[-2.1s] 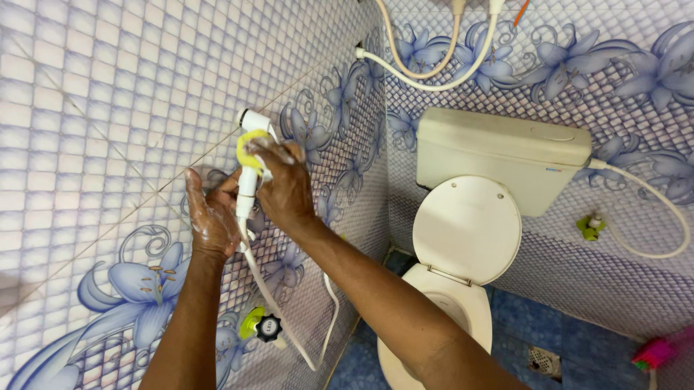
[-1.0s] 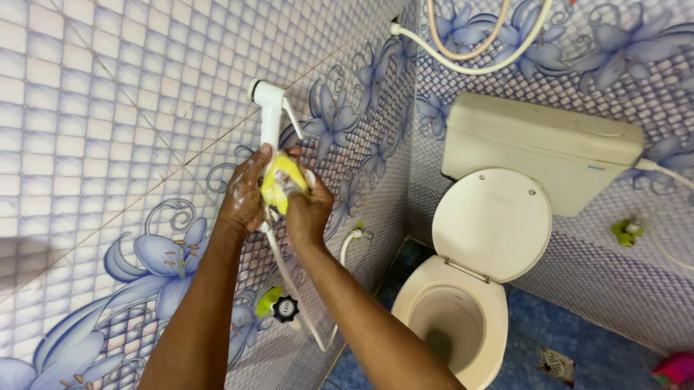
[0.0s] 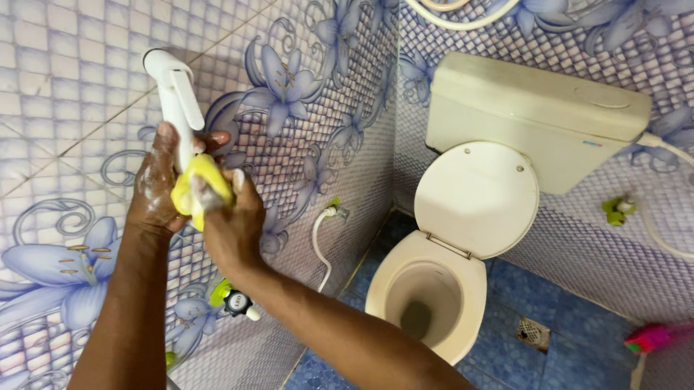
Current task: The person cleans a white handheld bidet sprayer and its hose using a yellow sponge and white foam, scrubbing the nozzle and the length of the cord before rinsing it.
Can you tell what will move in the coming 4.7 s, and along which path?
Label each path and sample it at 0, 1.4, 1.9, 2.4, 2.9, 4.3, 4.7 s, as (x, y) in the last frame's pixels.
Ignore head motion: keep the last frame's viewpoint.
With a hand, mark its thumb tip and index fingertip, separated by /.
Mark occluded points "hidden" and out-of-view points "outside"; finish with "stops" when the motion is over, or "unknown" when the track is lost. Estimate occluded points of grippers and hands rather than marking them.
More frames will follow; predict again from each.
white handheld bidet sprayer with hose: (177, 110) (139, 73) (110, 71) (94, 65) (59, 51) (64, 69) (80, 86)
yellow sponge: (201, 188) (191, 184) (180, 176) (166, 150) (143, 135) (160, 174) (154, 137)
left hand: (158, 125)/(195, 148) (145, 97)/(174, 104) (147, 91)/(173, 101) (112, 49)/(131, 46) (101, 45)/(118, 40) (28, 12)/(46, 12) (70, 52)/(54, 11)
right hand: (209, 184)/(208, 175) (202, 175)/(200, 165) (176, 152)/(154, 162) (146, 165)/(163, 123) (125, 166)/(138, 139) (164, 105)/(132, 106) (168, 81)/(157, 81)

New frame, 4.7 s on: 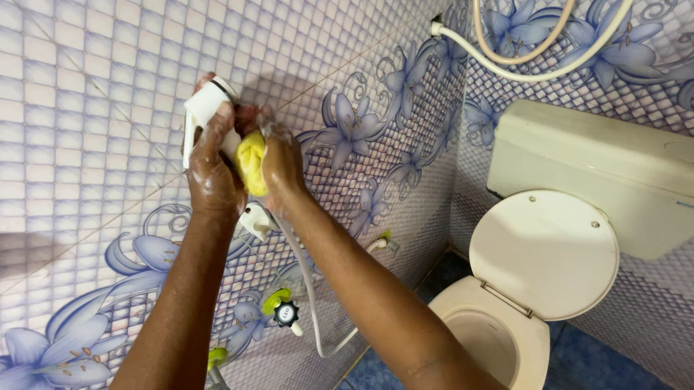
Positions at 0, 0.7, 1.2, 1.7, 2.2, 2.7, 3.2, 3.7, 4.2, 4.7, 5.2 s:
white handheld bidet sprayer with hose: (217, 125) (216, 153) (218, 170) (226, 183) (217, 171) (203, 242) (226, 251) (215, 227) (215, 226) (223, 225) (231, 230)
yellow sponge: (252, 164) (255, 175) (266, 200) (285, 190) (278, 181) (253, 234) (241, 216) (246, 208) (253, 203) (254, 211) (258, 212)
left hand: (219, 102)/(210, 72) (230, 142)/(215, 112) (229, 163)/(233, 139) (257, 185)/(260, 192) (239, 171)/(234, 163) (227, 222)/(235, 228) (249, 246)/(249, 236) (237, 229)/(239, 224) (240, 225)/(238, 217) (249, 228)/(245, 217) (254, 232)/(249, 225)
right hand: (272, 121)/(260, 119) (253, 169)/(258, 143) (265, 193)/(260, 168) (287, 198)/(274, 172) (286, 193)/(269, 168) (266, 248)/(242, 235) (251, 221)/(237, 214) (256, 220)/(242, 207) (271, 214)/(248, 198) (252, 225)/(245, 202) (262, 218)/(260, 202)

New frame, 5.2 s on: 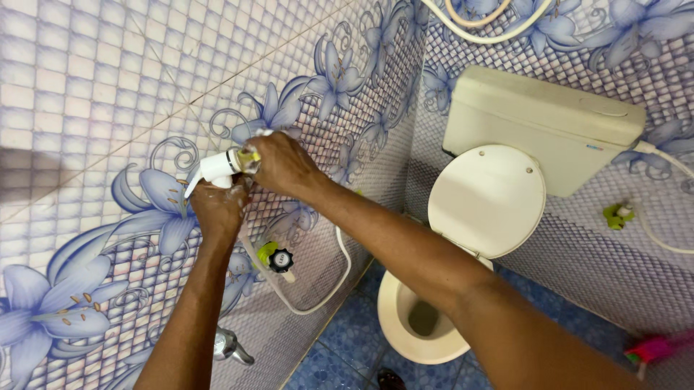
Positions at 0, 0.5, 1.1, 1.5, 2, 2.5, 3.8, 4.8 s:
white handheld bidet sprayer with hose: (221, 177) (216, 185) (209, 185) (202, 191) stops
yellow sponge: (248, 159) (249, 167) (244, 167) (234, 169) (234, 153) (227, 148) (237, 156) (258, 170)
left hand: (246, 178)/(240, 172) (253, 187)/(241, 176) (250, 184)/(234, 176) (240, 192)/(228, 178) (242, 193)/(230, 178) (240, 193)/(224, 180) (244, 191)/(224, 177) (247, 186)/(227, 175)
right hand: (253, 165)/(249, 149) (258, 171)/(245, 156) (249, 173)/(239, 155) (243, 170)/(233, 158) (238, 167)/(227, 158) (234, 163)/(226, 163) (240, 166)/(233, 149) (263, 174)/(259, 162)

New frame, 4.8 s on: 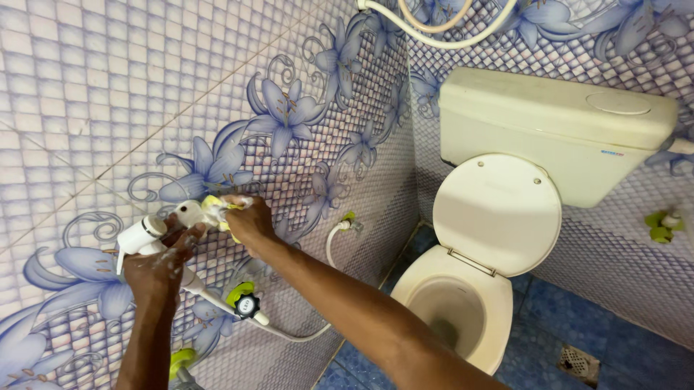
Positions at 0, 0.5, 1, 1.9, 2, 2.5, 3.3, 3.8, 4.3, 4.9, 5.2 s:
white handheld bidet sprayer with hose: (147, 245) (152, 241) (151, 243) (151, 251) (152, 254) (161, 252) (147, 244) (144, 245) (155, 248) stops
yellow sponge: (220, 211) (228, 221) (219, 210) (222, 212) (227, 218) (169, 211) (176, 209) (184, 206) (187, 201) (186, 202) (183, 208)
right hand: (224, 216)/(223, 202) (230, 216)/(226, 205) (225, 213)/(220, 198) (227, 214)/(224, 202) (226, 215)/(222, 203) (195, 215)/(176, 213) (194, 217)/(182, 220) (200, 206)/(182, 211) (195, 213)/(185, 215) stops

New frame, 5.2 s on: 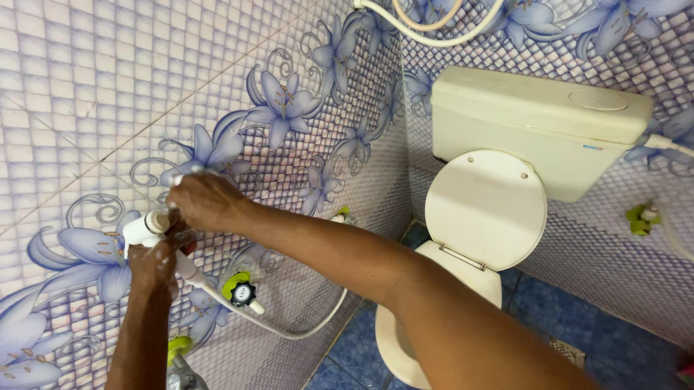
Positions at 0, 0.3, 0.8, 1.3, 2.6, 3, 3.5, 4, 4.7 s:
white handheld bidet sprayer with hose: (150, 235) (148, 239) (139, 249) (143, 248) (153, 237) (153, 241) (170, 250) (159, 243) (156, 239)
yellow sponge: (178, 196) (175, 201) (213, 165) (167, 217) (182, 216) (181, 219) (197, 229) (188, 225) (185, 219)
left hand: (186, 225)/(180, 210) (184, 223)/(177, 208) (174, 226)/(162, 213) (177, 228)/(148, 210) (191, 227)/(175, 224) (181, 225)/(161, 235) (192, 231)/(179, 230) stops
right hand: (188, 201)/(177, 203) (190, 205)/(178, 202) (206, 180)/(193, 164) (202, 192)/(197, 171) (220, 197)/(214, 211) (214, 206)/(208, 207) (209, 198)/(205, 206) (214, 205)/(202, 195) (209, 200)/(208, 209)

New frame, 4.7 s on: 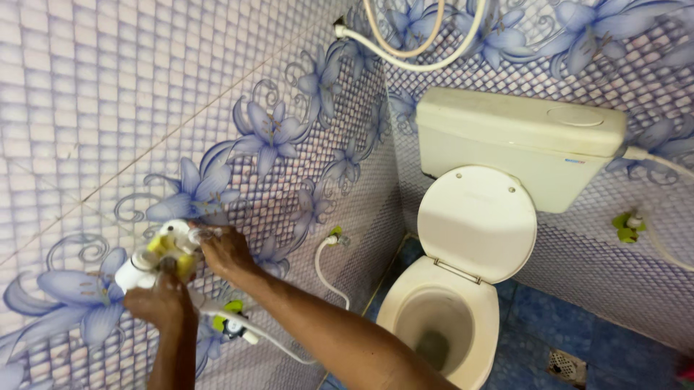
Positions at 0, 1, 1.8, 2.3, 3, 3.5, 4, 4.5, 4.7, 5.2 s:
white handheld bidet sprayer with hose: (142, 275) (145, 285) (148, 291) (150, 280) (142, 272) (179, 288) (167, 259) (169, 262) (177, 254) (153, 257)
yellow sponge: (171, 252) (170, 260) (176, 267) (179, 262) (177, 255) (215, 263) (217, 268) (204, 271) (205, 276) (207, 281)
left hand: (176, 263)/(165, 265) (172, 266)/(159, 265) (176, 271)/(163, 272) (179, 266)/(165, 272) (173, 265)/(162, 266) (202, 280)/(200, 269) (182, 256)/(182, 235) (189, 266)/(187, 253) (193, 267)/(186, 263) (179, 264)/(191, 232)
right hand: (196, 232)/(195, 240) (188, 245)/(180, 228) (186, 243)/(184, 236) (196, 232)/(195, 232) (203, 217)/(187, 227) (207, 268)/(209, 245) (213, 266)/(220, 253) (211, 272)/(205, 251) (208, 280)/(202, 254) (219, 285)/(195, 249)

